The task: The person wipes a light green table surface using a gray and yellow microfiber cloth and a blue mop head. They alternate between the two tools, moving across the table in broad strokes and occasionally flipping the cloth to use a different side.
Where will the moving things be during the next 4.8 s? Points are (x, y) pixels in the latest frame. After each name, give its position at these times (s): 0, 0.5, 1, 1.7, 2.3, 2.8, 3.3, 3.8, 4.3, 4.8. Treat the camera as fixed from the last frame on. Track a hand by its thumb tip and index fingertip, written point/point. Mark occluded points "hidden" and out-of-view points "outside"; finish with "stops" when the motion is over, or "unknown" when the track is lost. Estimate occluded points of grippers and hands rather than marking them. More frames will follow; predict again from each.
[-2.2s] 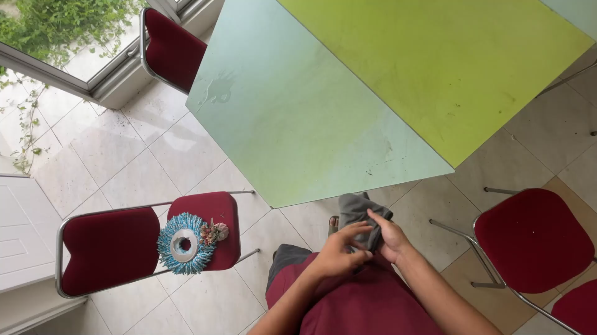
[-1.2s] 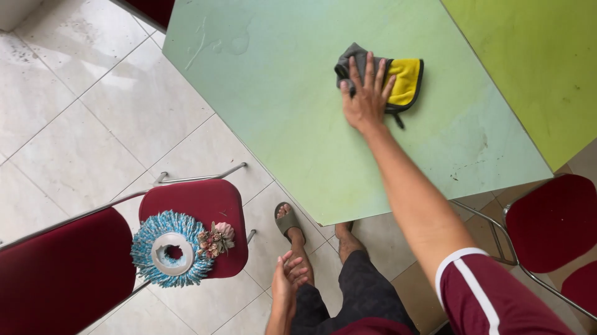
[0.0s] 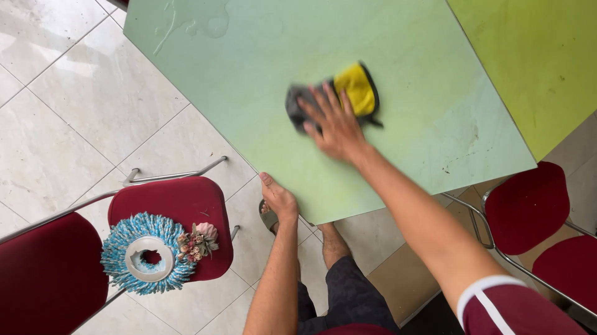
gray and yellow microfiber cloth: (333, 99) (344, 172) (309, 163) (301, 163) (330, 72) (372, 42) (359, 69) (347, 157) (345, 140) (397, 40)
left hand: (260, 171)/(280, 173) (261, 175)/(282, 177) (254, 187)/(267, 175) (251, 197)/(271, 187) (264, 173)/(276, 178) (265, 175)/(280, 184) (261, 175)/(278, 180) (261, 174)/(272, 179) (262, 171)/(268, 174) (260, 177)/(266, 175)
right hand: (304, 125)/(298, 100) (320, 202)/(309, 180) (294, 202)/(279, 187) (282, 197)/(277, 159) (297, 81)/(304, 49) (340, 48)/(351, 18) (339, 88)/(334, 65) (337, 182)/(321, 166) (327, 163)/(319, 140) (360, 37)/(377, 11)

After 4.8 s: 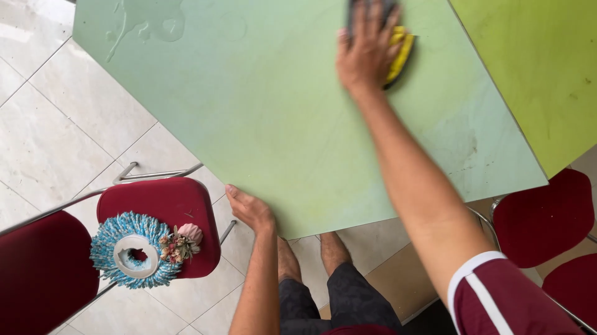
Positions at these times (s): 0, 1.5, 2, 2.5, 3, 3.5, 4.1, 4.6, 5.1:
gray and yellow microfiber cloth: (382, 39) (226, 88) (383, 59) (372, 189) (371, 196) (485, 108) (473, 96) (484, 132) (297, 170)
left hand: (227, 190)/(239, 185) (222, 196)/(233, 183) (225, 188)/(241, 194) (229, 180)/(232, 188) (228, 180)/(235, 191) (229, 181)/(237, 191) (227, 182)/(237, 192) (231, 179)/(224, 184) (222, 195)/(233, 189)
right hand: (340, 35)/(358, 4) (207, 117)/(189, 88) (352, 82)/(363, 45) (353, 209)/(347, 188) (350, 220)/(347, 194) (451, 108)/(484, 84) (437, 92)/(463, 72) (451, 132)/(470, 113) (289, 203)/(272, 184)

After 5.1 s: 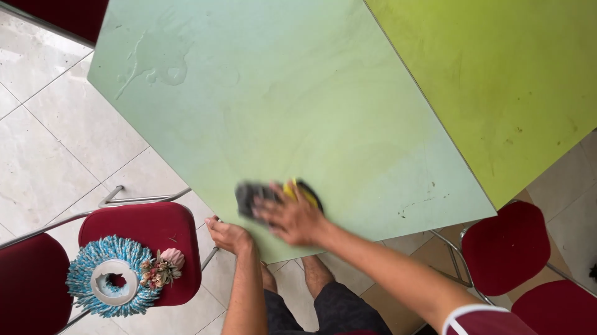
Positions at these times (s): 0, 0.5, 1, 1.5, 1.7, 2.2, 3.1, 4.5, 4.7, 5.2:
gray and yellow microfiber cloth: (278, 200) (203, 101) (232, 181) (262, 176) (294, 171) (263, 118) stops
left hand: (207, 221)/(218, 216) (214, 219)/(225, 213) (216, 218)/(227, 213) (217, 217)/(233, 213) (217, 217)/(234, 213) (209, 214)/(223, 209) (167, 77)/(135, 48) (237, 117)/(230, 82) (152, 67)/(125, 41) (242, 88)/(240, 56)
right hand: (269, 230)/(254, 212) (191, 130)/(175, 102) (227, 213)/(212, 192) (251, 190)/(246, 179) (277, 171)/(286, 158) (240, 127)/(253, 108) stops

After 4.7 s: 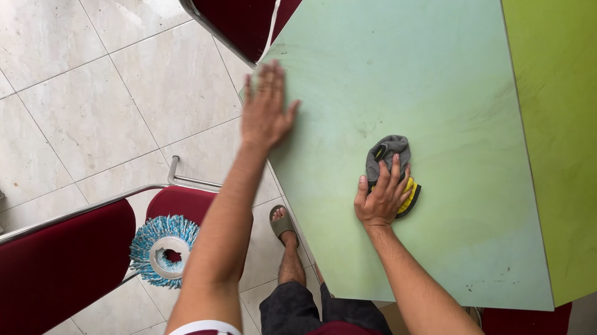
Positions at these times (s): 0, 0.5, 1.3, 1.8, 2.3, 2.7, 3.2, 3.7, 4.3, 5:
gray and yellow microfiber cloth: (391, 176) (393, 175) (388, 175) (396, 177) (391, 172) (391, 176) (377, 189) (389, 182) (397, 175) (405, 216)
blue mop head with white ring: (170, 255) (170, 255) (170, 255) (170, 255) (170, 255) (170, 255) (171, 254) (162, 250) (331, 74) (329, 30)
left hand: (300, 100)/(281, 69) (381, 144)/(385, 111) (290, 114)/(269, 87) (400, 149)/(398, 112) (358, 151)/(351, 117) (159, 159)/(197, 124) (178, 249)/(146, 262) (183, 247)/(129, 247) (369, 111)/(338, 47) (374, 63)/(331, 2)
right hand: (362, 177)/(380, 162) (364, 175)/(383, 160) (364, 176)/(382, 161) (365, 176)/(385, 160) (362, 174)/(380, 159) (364, 178)/(383, 161) (357, 183)/(381, 164) (365, 178)/(387, 162) (368, 177)/(388, 161) (379, 226)/(391, 209)

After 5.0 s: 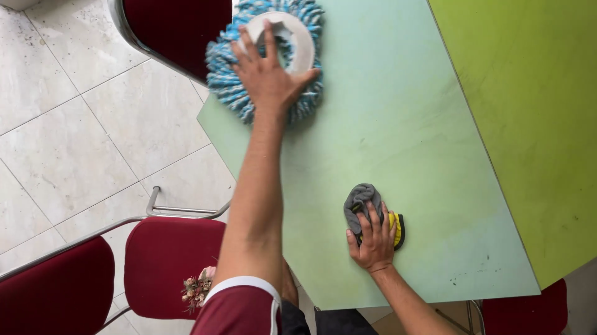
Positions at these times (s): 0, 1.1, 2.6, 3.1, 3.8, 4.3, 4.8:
gray and yellow microfiber cloth: (373, 218) (376, 240) (540, 263) (546, 263) (542, 257) (538, 261) (530, 268)
blue mop head with white ring: (274, 50) (310, 110) (303, 181) (464, 177) (411, 105) (336, 181) (133, 288)
left hand: (320, 76)/(269, 26) (338, 145)/(322, 94) (356, 199)/(307, 188) (479, 216)/(485, 167) (426, 147)/(427, 84) (358, 218)/(347, 172) (189, 292)/(110, 293)
right hand: (349, 231)/(358, 213) (363, 255)/(367, 240) (528, 251)/(537, 250) (537, 254)/(541, 251) (526, 248)/(537, 250) (522, 250)/(536, 251) (525, 255)/(537, 259)

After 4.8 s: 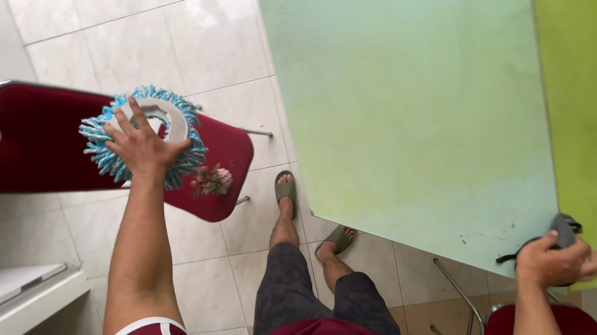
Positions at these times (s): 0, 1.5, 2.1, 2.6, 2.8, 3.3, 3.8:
gray and yellow microfiber cloth: (557, 244) (309, 171) (386, 120) (451, 65) (405, 72) (483, 110) (356, 180)
blue mop head with white ring: (147, 132) (162, 158) stops
left hand: (193, 138)/(127, 97) (326, 153)/(323, 154) (328, 98)/(313, 66) (281, 118)/(282, 123) (279, 118)/(280, 123) (282, 122)/(284, 123) (281, 114)/(282, 116)
right hand: (555, 229)/(569, 235) (304, 170)/(312, 166) (392, 130)/(437, 109) (430, 34)/(468, 23) (363, 69)/(395, 43) (461, 98)/(497, 77) (346, 185)/(364, 165)

